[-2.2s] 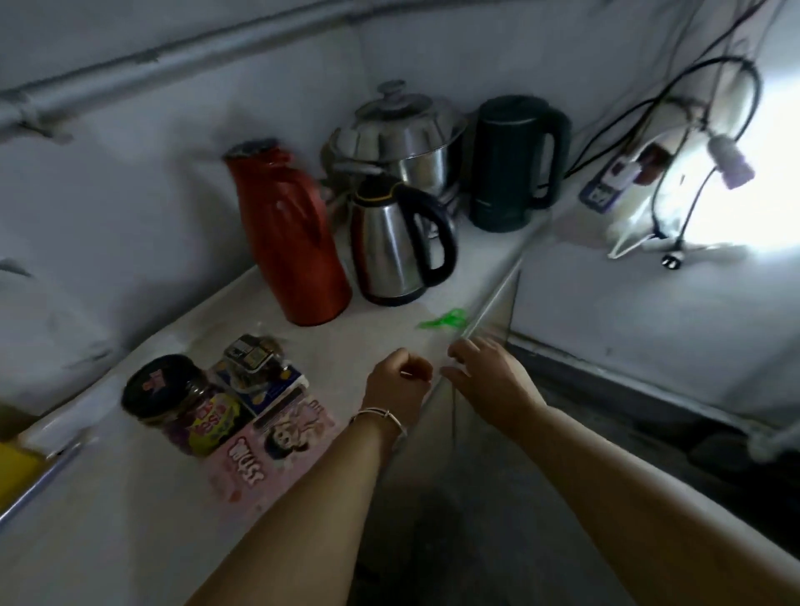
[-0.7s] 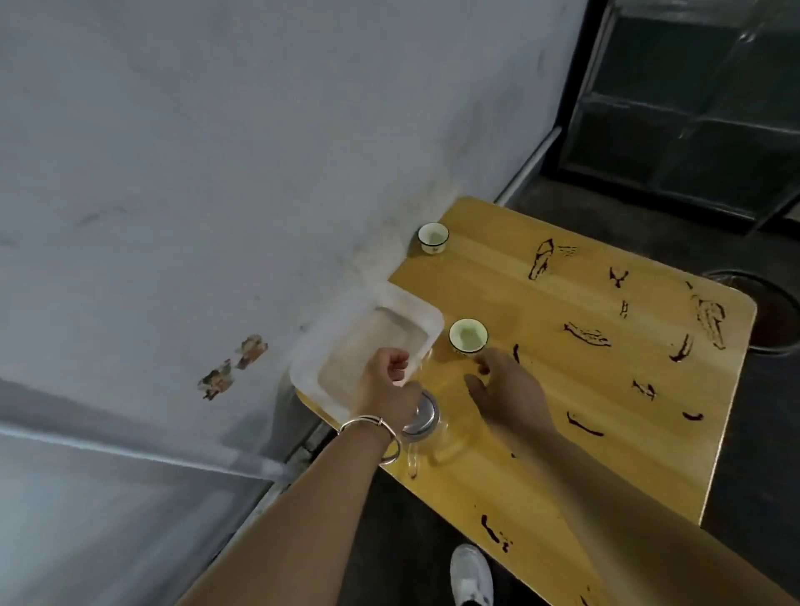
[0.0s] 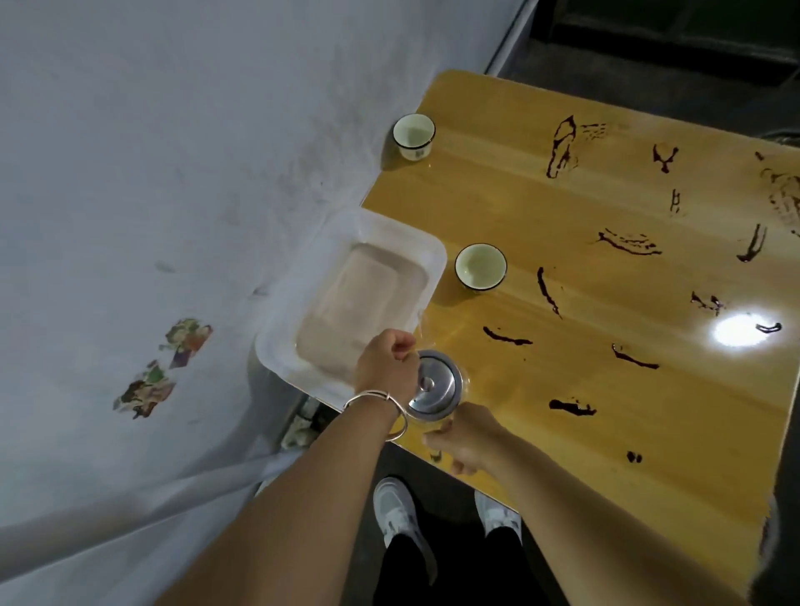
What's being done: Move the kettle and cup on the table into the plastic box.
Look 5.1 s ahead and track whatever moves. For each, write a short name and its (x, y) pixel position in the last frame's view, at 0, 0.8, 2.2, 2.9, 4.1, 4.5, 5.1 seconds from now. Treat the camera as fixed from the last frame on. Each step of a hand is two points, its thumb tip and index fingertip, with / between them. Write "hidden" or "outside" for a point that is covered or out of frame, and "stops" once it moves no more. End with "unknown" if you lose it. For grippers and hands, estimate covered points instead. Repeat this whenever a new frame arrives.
glass teapot with metal lid: (432, 390) (422, 331) (338, 335) stops
pale cup with dark rim: (480, 269) (480, 269) (480, 269) (479, 192) (406, 246) (391, 271) (393, 271)
pale cup with dark rim: (414, 136) (414, 136) (414, 136) (418, 128) (363, 216) (360, 250) (364, 254)
left hand: (408, 349)/(416, 335) (378, 267)/(386, 285) (408, 216)/(383, 193) (447, 143)/(398, 124) (387, 235)/(344, 202) (363, 268)/(353, 225) (353, 269)/(359, 224)
right hand: (426, 436)/(442, 441) (449, 369)/(459, 381) (446, 285)/(491, 233) (463, 200)/(495, 157) (386, 256)/(412, 220) (375, 279)/(397, 247) (389, 270)/(398, 241)

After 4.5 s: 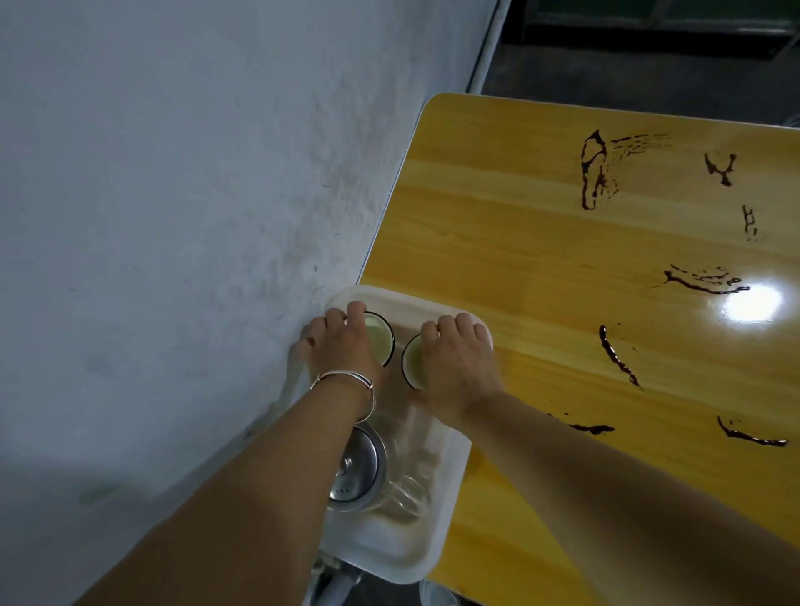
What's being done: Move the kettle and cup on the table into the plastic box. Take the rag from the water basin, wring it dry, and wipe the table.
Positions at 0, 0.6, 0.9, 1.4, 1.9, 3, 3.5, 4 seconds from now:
pale cup with dark rim: (419, 361) (421, 361) (436, 361) (436, 361) (436, 361) (436, 361) hidden hidden
left hand: (381, 361)/(360, 306) (369, 363)/(366, 303) (423, 373)/(416, 320) outside/(779, 467) outside outside outside (779, 552)/(757, 538)
right hand: (404, 382)/(423, 331) (420, 368)/(425, 325) (491, 384)/(508, 321) outside unknown

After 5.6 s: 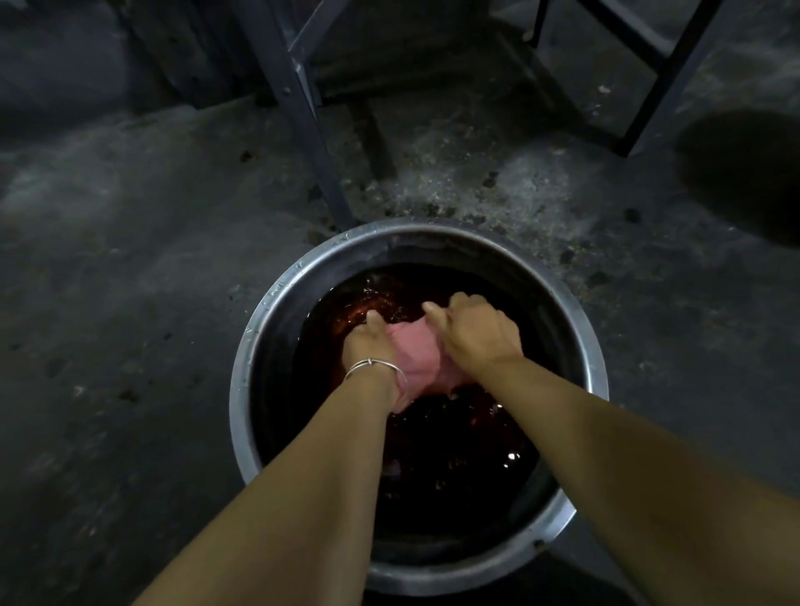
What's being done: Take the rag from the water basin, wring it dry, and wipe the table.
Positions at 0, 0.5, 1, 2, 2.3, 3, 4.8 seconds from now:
pink rag: (419, 356) (416, 363) (415, 352) (431, 332) (440, 352) (444, 328) (449, 317)
left hand: (376, 315)/(378, 327) (384, 298)/(411, 314) (369, 314)/(377, 327) (418, 270)/(436, 301) (469, 308)/(436, 296) (471, 372)/(469, 363) (458, 338)/(442, 334)
right hand: (428, 298)/(450, 310) (385, 312)/(397, 341) (426, 305)/(438, 301) (413, 280)/(415, 284) (408, 301)/(405, 298) (422, 272)/(407, 291) (458, 271)/(452, 276)

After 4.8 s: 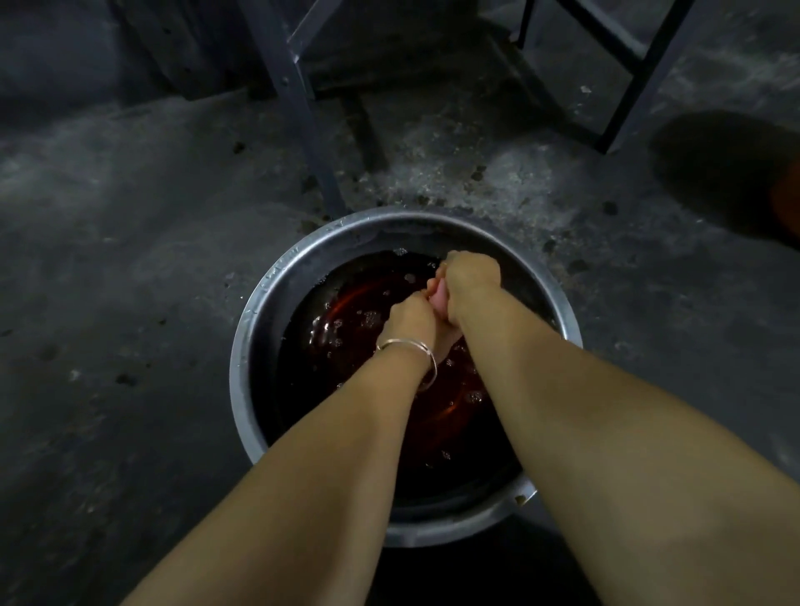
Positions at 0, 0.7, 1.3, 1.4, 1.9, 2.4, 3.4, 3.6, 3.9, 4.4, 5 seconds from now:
pink rag: (439, 304) (438, 299) (384, 286) (398, 273) outside hidden hidden hidden hidden hidden hidden
left hand: (447, 317)/(432, 314) (457, 323)/(449, 325) (409, 327)/(362, 301) (433, 316)/(380, 286) outside unknown
right hand: (447, 255)/(442, 258) (434, 230)/(421, 252) (401, 215)/(397, 251) (380, 246)/(384, 259) outside unknown

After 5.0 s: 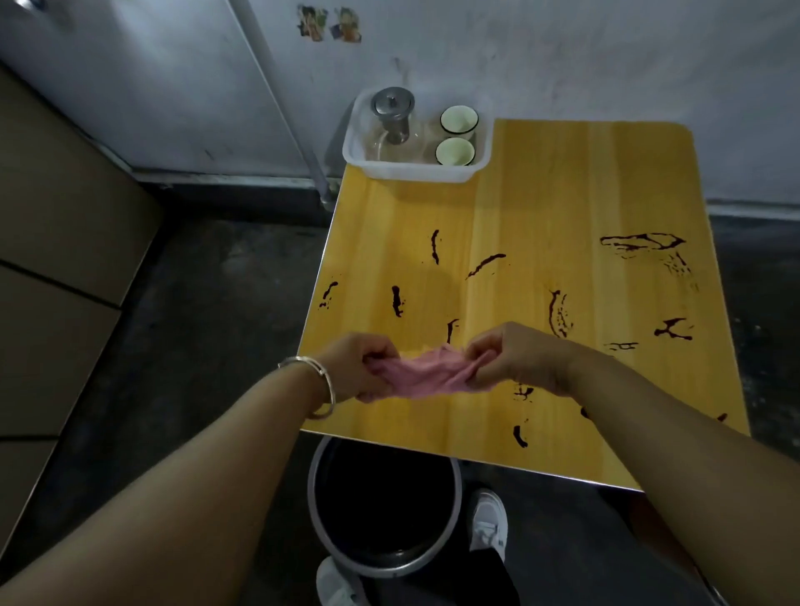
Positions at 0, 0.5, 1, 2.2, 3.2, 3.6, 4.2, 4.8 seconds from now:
pink rag: (429, 372) (423, 398) (433, 392) (416, 361) (372, 358) (396, 323) (388, 323) (401, 326)
left hand: (387, 390)/(398, 376) (386, 374)/(398, 363) (365, 380)/(376, 369) (361, 369)/(360, 348) (288, 386)/(291, 365) (292, 391)/(295, 366) (288, 389)/(293, 366) (370, 368)/(367, 337)
right hand: (468, 385)/(461, 379) (457, 368)/(458, 355) (386, 381)/(426, 380) (402, 360)/(407, 331) (348, 354)/(355, 321) (380, 307)/(390, 280) (369, 313)/(374, 288) (385, 320)/(382, 297)

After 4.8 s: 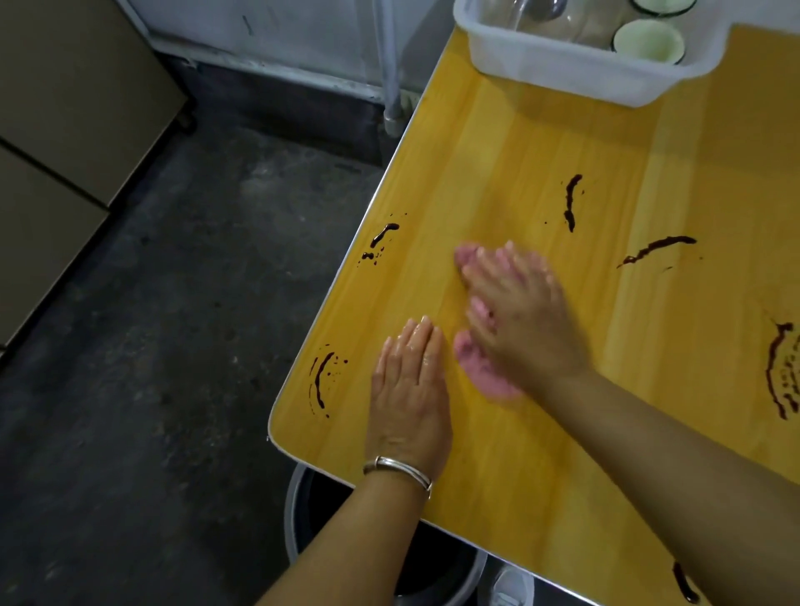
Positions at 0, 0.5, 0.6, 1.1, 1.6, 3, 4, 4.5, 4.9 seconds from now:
pink rag: (494, 319) (458, 276) (462, 307) (498, 335) (565, 216) (510, 302) (415, 247) (391, 271) (472, 238)
left hand: (425, 375)/(433, 324) (437, 372)/(436, 325) (437, 373)/(436, 326) (432, 372)/(434, 329) (462, 294)/(463, 254) (471, 292)/(465, 252) (445, 348)/(439, 327) (444, 350)/(436, 339) (441, 350)/(438, 346)
right hand: (472, 304)/(469, 262) (435, 261)/(431, 219) (442, 324)/(432, 282) (480, 327)/(467, 288) (564, 186)/(598, 155) (492, 302)/(476, 266) (395, 232)/(378, 195) (376, 267)/(356, 253) (446, 209)/(439, 176)

